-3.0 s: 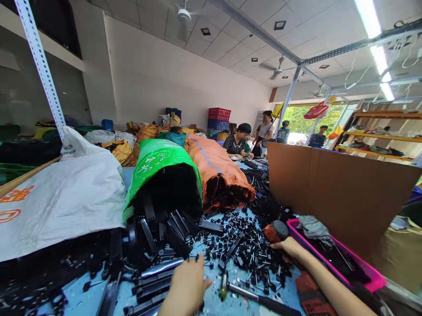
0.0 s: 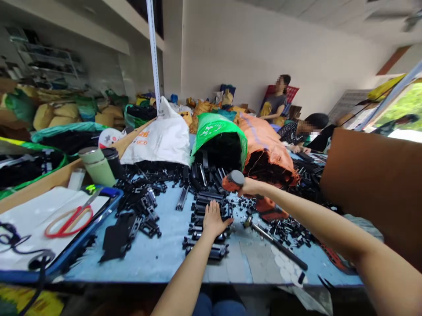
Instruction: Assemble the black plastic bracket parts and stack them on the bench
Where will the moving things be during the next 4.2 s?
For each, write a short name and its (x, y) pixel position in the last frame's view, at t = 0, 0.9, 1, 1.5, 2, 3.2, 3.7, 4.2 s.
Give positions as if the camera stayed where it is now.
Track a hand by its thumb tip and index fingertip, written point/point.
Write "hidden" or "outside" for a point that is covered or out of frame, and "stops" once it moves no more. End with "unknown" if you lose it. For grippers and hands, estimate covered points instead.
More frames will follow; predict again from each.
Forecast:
orange and grey cordless drill: (249, 190) (209, 185) (210, 189) (212, 202) (210, 213) (240, 191) (238, 192) (237, 201)
left hand: (232, 220)/(217, 204) (232, 220)/(215, 203) (232, 220)/(215, 204) (234, 235)/(218, 215) (232, 237)/(219, 221) (213, 210)/(209, 200) (213, 210)/(209, 200) (215, 215)/(212, 205)
right hand: (234, 190)/(235, 189) (209, 193)/(209, 192) (210, 196)/(209, 195) (212, 211)/(214, 210) (211, 225)/(212, 223) (230, 194)/(232, 194) (234, 199)/(233, 199) (237, 209)/(235, 209)

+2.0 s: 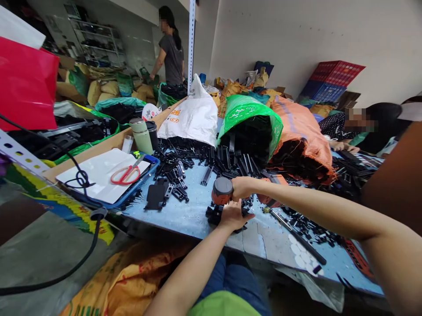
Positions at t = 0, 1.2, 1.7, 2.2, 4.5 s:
orange and grey cordless drill: (237, 190) (273, 176) (270, 175) (270, 182) (379, 234)
batch of assembled black brackets: (226, 214) (226, 214) (226, 214) (226, 214) (230, 202)
left hand: (255, 216)/(242, 200) (237, 190)/(235, 180) (237, 190)/(234, 181) (239, 195)/(236, 186) (230, 223)/(228, 212)
right hand: (238, 201)/(238, 200) (258, 178)/(259, 178) (262, 184)/(260, 184) (264, 193)/(262, 193) (344, 218)/(361, 224)

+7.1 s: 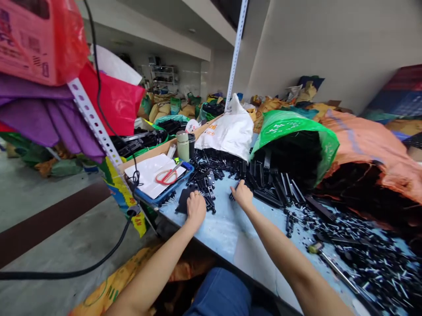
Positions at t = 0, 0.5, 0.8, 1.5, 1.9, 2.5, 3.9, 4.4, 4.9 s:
black plastic bracket housing: (235, 193) (256, 215) (261, 250) (276, 253) (270, 256) (267, 259) (262, 253) (270, 256) (270, 256)
short black plastic link: hidden (244, 234) (249, 235) (277, 239) (269, 240) (266, 276) hidden (266, 265) (266, 265)
black forked plastic arm: hidden hidden hidden (360, 240) (360, 240) (346, 240) (311, 283) (317, 289) (317, 289)
left hand: (200, 199)/(202, 198) (239, 232)/(241, 230) (250, 237)/(252, 229) (279, 245)/(279, 232) (269, 246)/(267, 233) (271, 257)/(279, 256) (303, 278)/(295, 254) (295, 216)/(293, 215) (264, 231)/(258, 236)
right hand: (231, 188)/(238, 184) (258, 218)/(257, 209) (267, 259)/(264, 240) (291, 255)/(284, 233) (283, 249)/(277, 231) (345, 240)/(337, 233) (310, 291)/(313, 288) (313, 235)/(312, 234) (304, 225)/(305, 222)

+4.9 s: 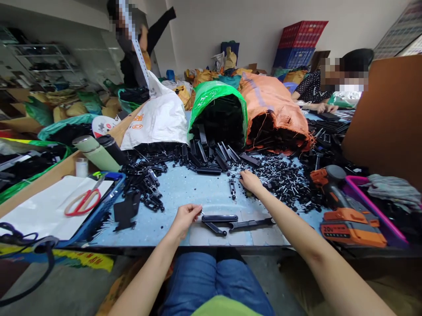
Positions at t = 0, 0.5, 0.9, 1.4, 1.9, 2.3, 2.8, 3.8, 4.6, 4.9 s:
black plastic bracket housing: (219, 219) (220, 218) (219, 219) (220, 218) (222, 219) (225, 219) (220, 220) (202, 181) stops
short black plastic link: (215, 229) (215, 229) (215, 229) (215, 229) (221, 233) (225, 229) (229, 224) hidden hidden hidden
black plastic bracket housing: hidden hidden hidden hidden hidden hidden hidden (218, 161) (229, 207) (228, 214)
left hand: (203, 205)/(203, 210) (208, 215)/(204, 214) (200, 210)/(203, 213) (204, 222)/(207, 216) (219, 227)/(221, 215) (231, 231)/(228, 216) (236, 231)/(232, 214) (212, 178)/(204, 171) (177, 182)/(178, 179) (171, 170)/(173, 168)
right hand: (240, 180)/(241, 177) (243, 188)/(242, 184) (231, 177)/(232, 177) (235, 180)/(235, 179) (237, 216)/(235, 214) (238, 215)/(235, 212) (239, 229)/(233, 216) (218, 163)/(219, 154) (232, 210)/(228, 198) (231, 220)/(227, 207)

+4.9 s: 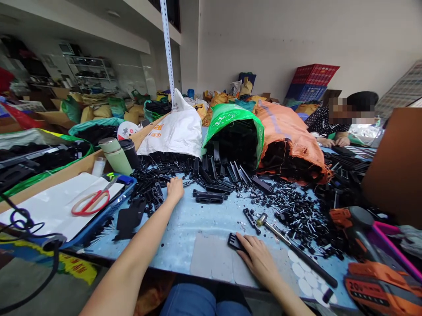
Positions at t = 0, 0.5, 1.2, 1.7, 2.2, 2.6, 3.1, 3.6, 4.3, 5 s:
black plastic bracket housing: (237, 243) (240, 246) (231, 242) (230, 252) (220, 251) (218, 250) (218, 250) (216, 252) (228, 247) (226, 244)
short black plastic link: (173, 183) (227, 230) (228, 227) (222, 266) hidden hidden hidden hidden (223, 259) (223, 257)
black forked plastic arm: hidden hidden hidden hidden hidden (259, 198) (247, 267) (246, 263) (261, 261) (261, 261)
left hand: (183, 183)/(184, 181) (230, 237)/(234, 223) (226, 232)/(227, 222) (223, 247)/(235, 243) (232, 255)/(238, 240) (233, 252)/(238, 242) (247, 272)/(242, 247) (245, 271)/(239, 251) (238, 210)/(242, 211) (206, 237)/(213, 243)
right hand: (241, 251)/(236, 234) (242, 230)/(235, 218) (233, 236)/(230, 219) (253, 192)/(253, 187) (270, 171)/(284, 172) (264, 208)/(265, 203) (252, 274)/(255, 268) (255, 267)/(255, 261) (254, 203)/(253, 202) (250, 248)/(243, 244)

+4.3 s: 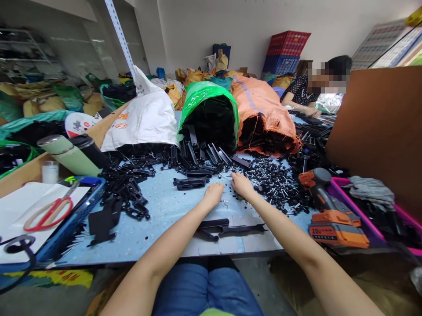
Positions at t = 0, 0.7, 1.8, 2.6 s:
short black plastic link: (208, 236) (208, 235) (222, 231) hidden
black forked plastic arm: (241, 230) (242, 230) (244, 227) (246, 223)
left hand: (219, 190)/(223, 190) (187, 222)/(195, 225) (230, 241)/(225, 222) (208, 239)/(207, 241)
right hand: (233, 181)/(232, 180) (229, 222)/(223, 220) (235, 237)/(226, 221) (199, 240)/(189, 226)

